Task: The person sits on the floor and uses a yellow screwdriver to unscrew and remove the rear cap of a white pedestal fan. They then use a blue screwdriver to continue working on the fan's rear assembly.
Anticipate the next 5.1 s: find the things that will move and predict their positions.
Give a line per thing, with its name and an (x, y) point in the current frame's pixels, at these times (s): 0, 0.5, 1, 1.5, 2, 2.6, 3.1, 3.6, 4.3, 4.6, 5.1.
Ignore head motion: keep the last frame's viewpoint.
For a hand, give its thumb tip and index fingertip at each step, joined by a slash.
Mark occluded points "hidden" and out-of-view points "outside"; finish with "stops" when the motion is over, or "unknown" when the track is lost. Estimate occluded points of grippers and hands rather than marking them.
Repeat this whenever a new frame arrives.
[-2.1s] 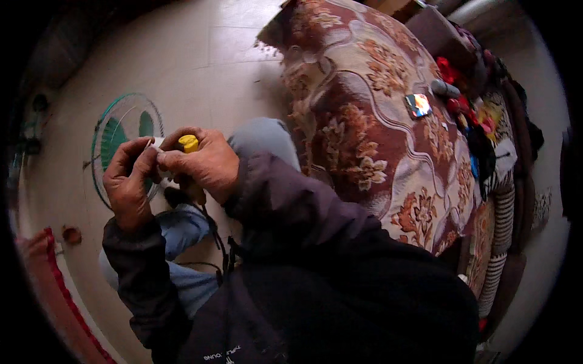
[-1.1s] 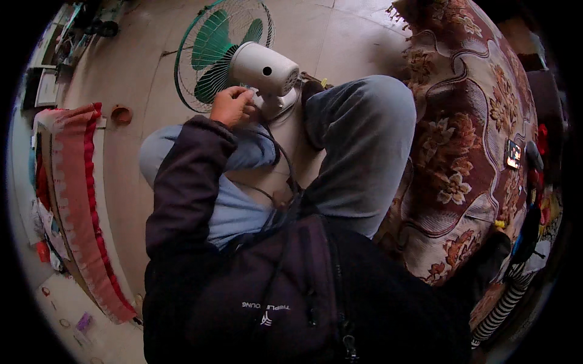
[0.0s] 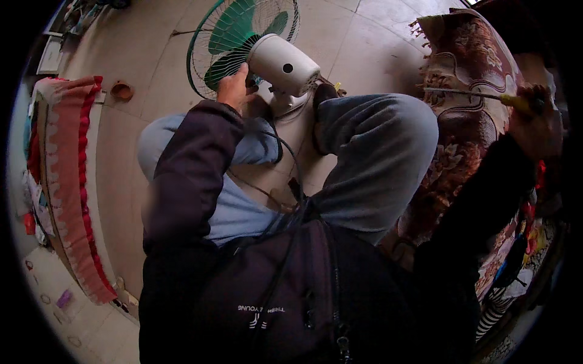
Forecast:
white fan with green blades: (258, 55) (267, 48) (276, 38) (280, 33) (274, 39) (262, 44) (262, 42) (258, 44) (262, 40) (262, 38) (256, 38)
yellow-handled screwdriver: (499, 97) (398, 101) (355, 126) hidden hidden hidden hidden hidden hidden hidden hidden
blue and pale yellow screwdriver: (336, 88) (336, 88) (336, 88) (331, 85) (339, 99) (390, 54) outside (297, 26) (283, 47) (270, 32) (246, 30)
left hand: (245, 63)/(251, 72) (255, 51)/(266, 64) (259, 47)/(264, 58) (257, 39)/(257, 51) (252, 41)/(246, 60) (268, 82)/(275, 91) (247, 78)/(252, 84) (246, 79)/(252, 80) (269, 53)/(262, 65) (273, 54)/(261, 65) (277, 53)/(261, 65)
right hand: (532, 95)/(530, 85) (384, 93)/(390, 94) (345, 125)/(354, 122) (333, 103)/(333, 92) (338, 115)/(342, 113) (399, 63)/(396, 67) (387, 2)/(379, 9) (316, 25)/(316, 32) (304, 73)/(310, 75) (308, 71)/(315, 63) (301, 68)/(304, 54)

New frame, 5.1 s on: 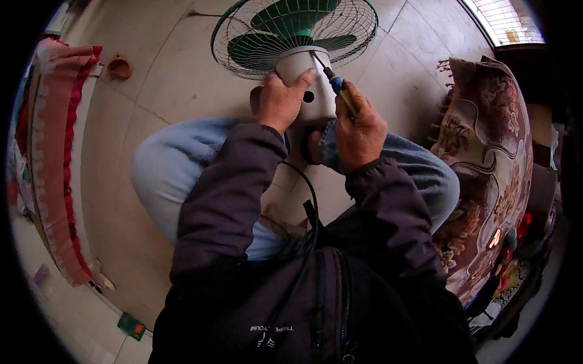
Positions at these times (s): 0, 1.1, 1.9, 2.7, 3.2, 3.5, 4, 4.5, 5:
blue and pale yellow screwdriver: (335, 82) (333, 20) (357, 63) (340, 77) (344, 24) (361, 36) (312, 78) (296, 79) (290, 49)
left hand: (313, 72)/(287, 77) (316, 78)/(289, 79) (313, 74)/(286, 75) (310, 73)/(284, 74) (315, 77)/(290, 77) (315, 78)/(292, 77) (325, 89)/(290, 70) (320, 91)/(294, 74) (329, 89)/(296, 68)
right hand: (341, 101)/(346, 85) (328, 2)/(337, 10) (364, 67)/(367, 56) (344, 93)/(347, 77) (349, 9)/(359, 17) (357, 21)/(363, 20) (321, 91)/(318, 75) (305, 104)/(298, 90) (280, 52)/(292, 42)

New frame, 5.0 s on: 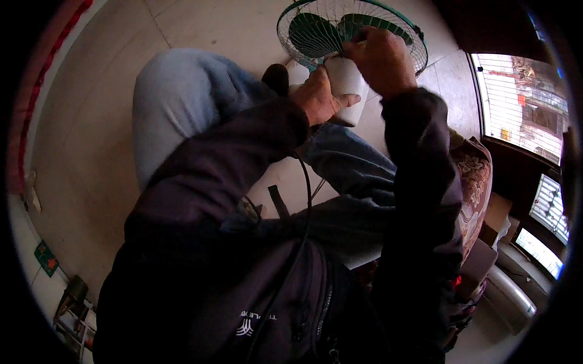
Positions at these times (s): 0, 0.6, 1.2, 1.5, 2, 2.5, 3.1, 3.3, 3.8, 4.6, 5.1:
blue and pale yellow screwdriver: (347, 50) (355, 75) (349, 69) (354, 44) (392, 63) (389, 114) (357, 106) (353, 103) (360, 99) (392, 71) (405, 99)
left hand: (350, 98)/(329, 66) (348, 97)/(323, 68) (353, 95)/(331, 68) (351, 97)/(326, 68) (349, 97)/(319, 68) (346, 100)/(318, 52) (329, 92)/(312, 38) (327, 93)/(310, 38) (330, 95)/(307, 41) (323, 97)/(317, 47) (336, 94)/(316, 53)
right hand: (340, 47)/(350, 46) (359, 86)/(364, 77) (344, 81)/(351, 76) (363, 36)/(361, 34) (404, 64)/(401, 54) (400, 124)/(391, 117) (359, 120)/(356, 109) (352, 117)/(352, 105) (357, 110)/(364, 99) (400, 70)/(394, 71) (414, 101)/(410, 99)

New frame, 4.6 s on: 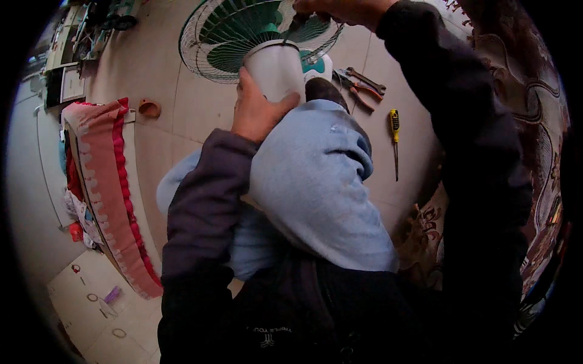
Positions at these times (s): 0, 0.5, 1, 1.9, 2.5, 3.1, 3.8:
white fan with green blades: (270, 48) (273, 48) (272, 52) (266, 53) (265, 55) (270, 44) (283, 41)
blue and pale yellow screwdriver: (300, 18) (345, 23) (360, 62) (289, 35) (250, 61) hidden hidden
left hand: (295, 98)/(252, 66) (296, 88)/(258, 70) (291, 94)/(253, 79) (320, 104)/(270, 95) (321, 97)/(269, 91) (315, 85)/(286, 83) (326, 77)/(291, 77)
right hand: (300, 10)/(306, 14) (352, 15)/(352, 15) (375, 54)/(374, 55) (297, 29)/(299, 21) (250, 66)/(247, 54) (250, 100)/(244, 96) (275, 98)/(261, 92)

